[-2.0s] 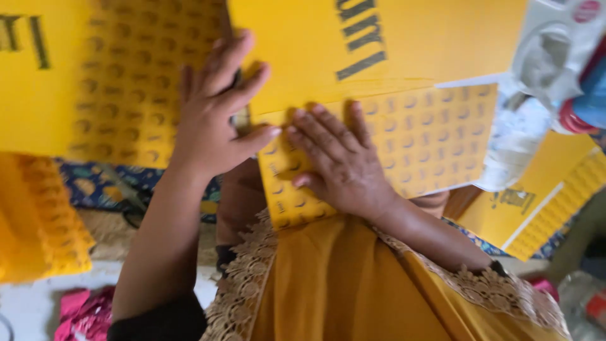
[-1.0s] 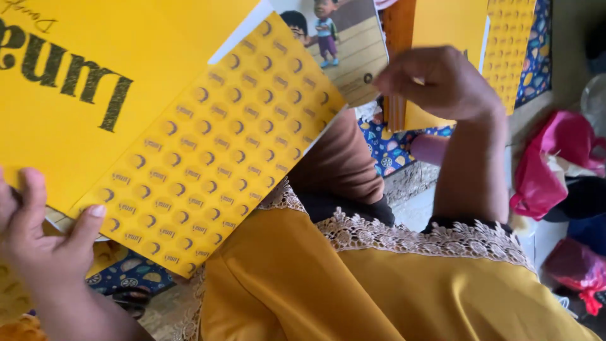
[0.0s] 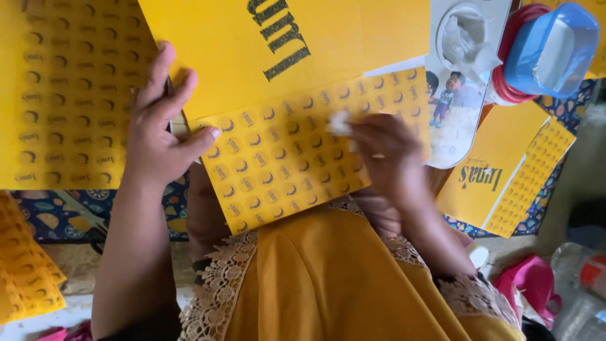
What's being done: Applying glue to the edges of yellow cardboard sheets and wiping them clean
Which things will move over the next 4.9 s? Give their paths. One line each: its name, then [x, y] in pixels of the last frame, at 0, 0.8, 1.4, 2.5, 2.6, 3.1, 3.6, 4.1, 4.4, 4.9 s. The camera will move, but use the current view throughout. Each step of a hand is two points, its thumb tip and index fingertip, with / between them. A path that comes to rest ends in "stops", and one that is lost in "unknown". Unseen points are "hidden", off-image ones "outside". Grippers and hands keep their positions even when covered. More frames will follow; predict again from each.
yellow printed cardboard sheet: [298, 66] [279, 57] [277, 56] [273, 57] [271, 57] [276, 61] [281, 60] [283, 58] [287, 60] [292, 65]
crumpled white tissue: [341, 124] [308, 67] [223, 81] [301, 58] [272, 65] [198, 78] [281, 74] [229, 93] [250, 97] [206, 82]
left hand: [216, 121]/[192, 74] [223, 131]/[193, 74] [227, 155]/[136, 53] [239, 146]/[147, 54] [243, 147]/[145, 55] [235, 145]/[136, 54] [238, 146]/[129, 53] [241, 145]/[131, 53] [245, 150]/[146, 52] [233, 146]/[139, 57]
right hand: [358, 137]/[350, 129] [279, 155]/[284, 85] [213, 190]/[191, 121] [295, 161]/[286, 87] [274, 170]/[255, 98] [212, 192]/[181, 125] [275, 174]/[259, 104] [248, 179]/[229, 100] [262, 189]/[240, 130] [207, 192]/[185, 118]

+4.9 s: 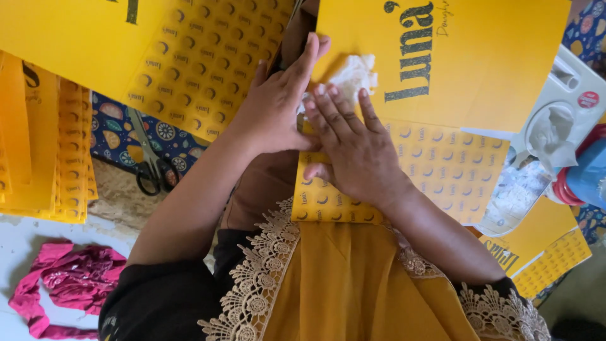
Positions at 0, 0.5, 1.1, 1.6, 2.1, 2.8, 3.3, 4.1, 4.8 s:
crumpled white tissue: [346, 81] [346, 75] [476, 121] [349, 66] [361, 95] [429, 133] [338, 94] [354, 145] [334, 115]
left hand: [323, 141]/[309, 40] [326, 148]/[310, 42] [329, 148]/[309, 39] [331, 148]/[307, 40] [330, 141]/[307, 36] [336, 145]/[312, 41] [325, 137]/[311, 41] [335, 149]/[312, 42] [328, 109]/[316, 41]
right hand: [300, 172]/[308, 102] [295, 168]/[308, 100] [412, 165]/[450, 119] [297, 166]/[304, 90] [300, 174]/[321, 103] [415, 192]/[407, 133] [312, 189]/[302, 117] [358, 149]/[353, 138] [349, 115]/[358, 124]

